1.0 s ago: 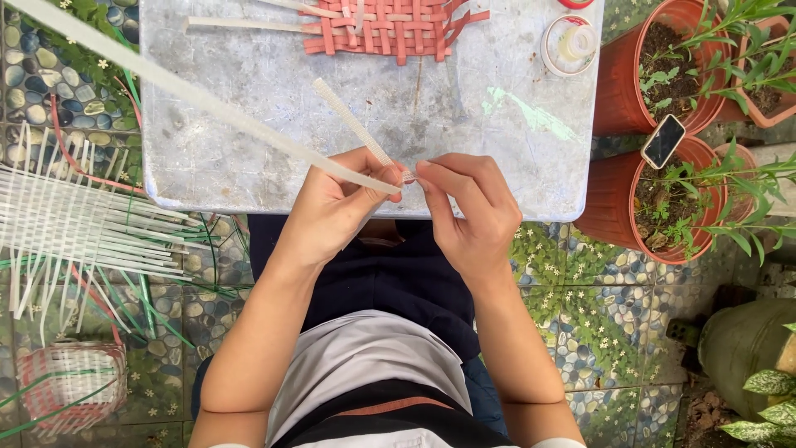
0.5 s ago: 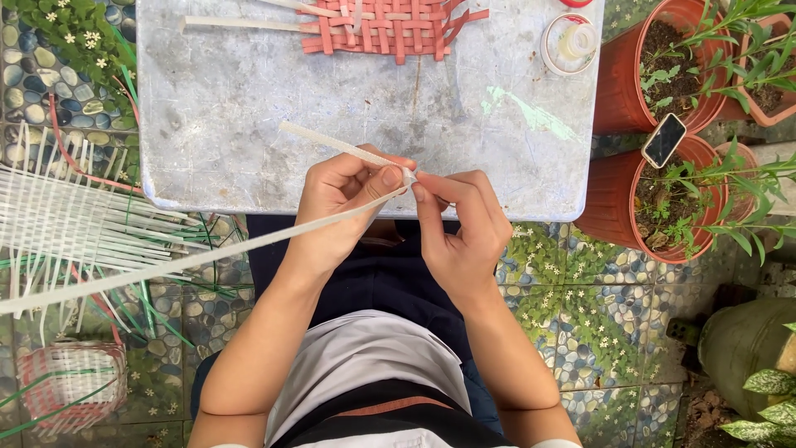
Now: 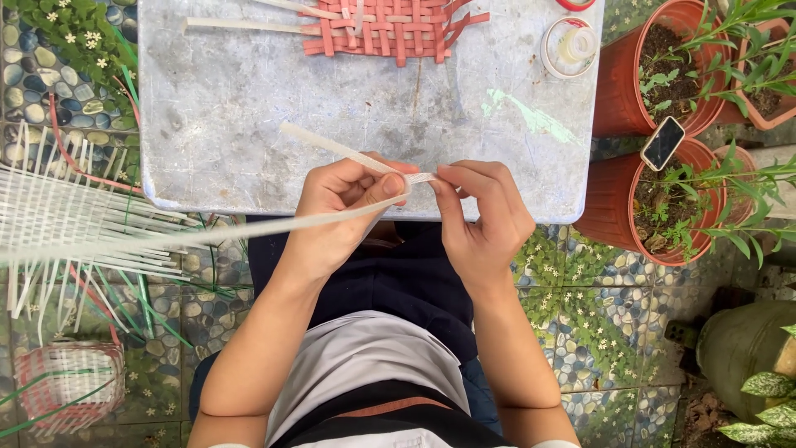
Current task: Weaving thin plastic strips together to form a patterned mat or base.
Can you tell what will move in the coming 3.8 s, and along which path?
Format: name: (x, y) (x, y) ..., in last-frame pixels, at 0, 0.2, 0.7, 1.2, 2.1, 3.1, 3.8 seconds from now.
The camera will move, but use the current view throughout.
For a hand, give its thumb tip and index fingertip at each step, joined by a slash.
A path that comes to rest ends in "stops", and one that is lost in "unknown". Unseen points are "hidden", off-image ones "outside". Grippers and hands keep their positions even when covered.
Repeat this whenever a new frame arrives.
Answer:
bunch of white plastic strips: (398, 195) (402, 198) (398, 198) (396, 200) (403, 198) (417, 197) (399, 186)
left hand: (402, 182)/(412, 174) (410, 186)/(419, 180) (405, 182)/(413, 176) (402, 180)/(410, 181) (406, 162)/(413, 173) (418, 162)/(425, 169) (403, 161)/(417, 164)
right hand: (438, 170)/(440, 167) (443, 171)/(447, 170) (429, 183)/(430, 180) (419, 181)/(418, 172) (418, 174)/(411, 159) (431, 155)/(426, 162) (439, 171)/(430, 154)

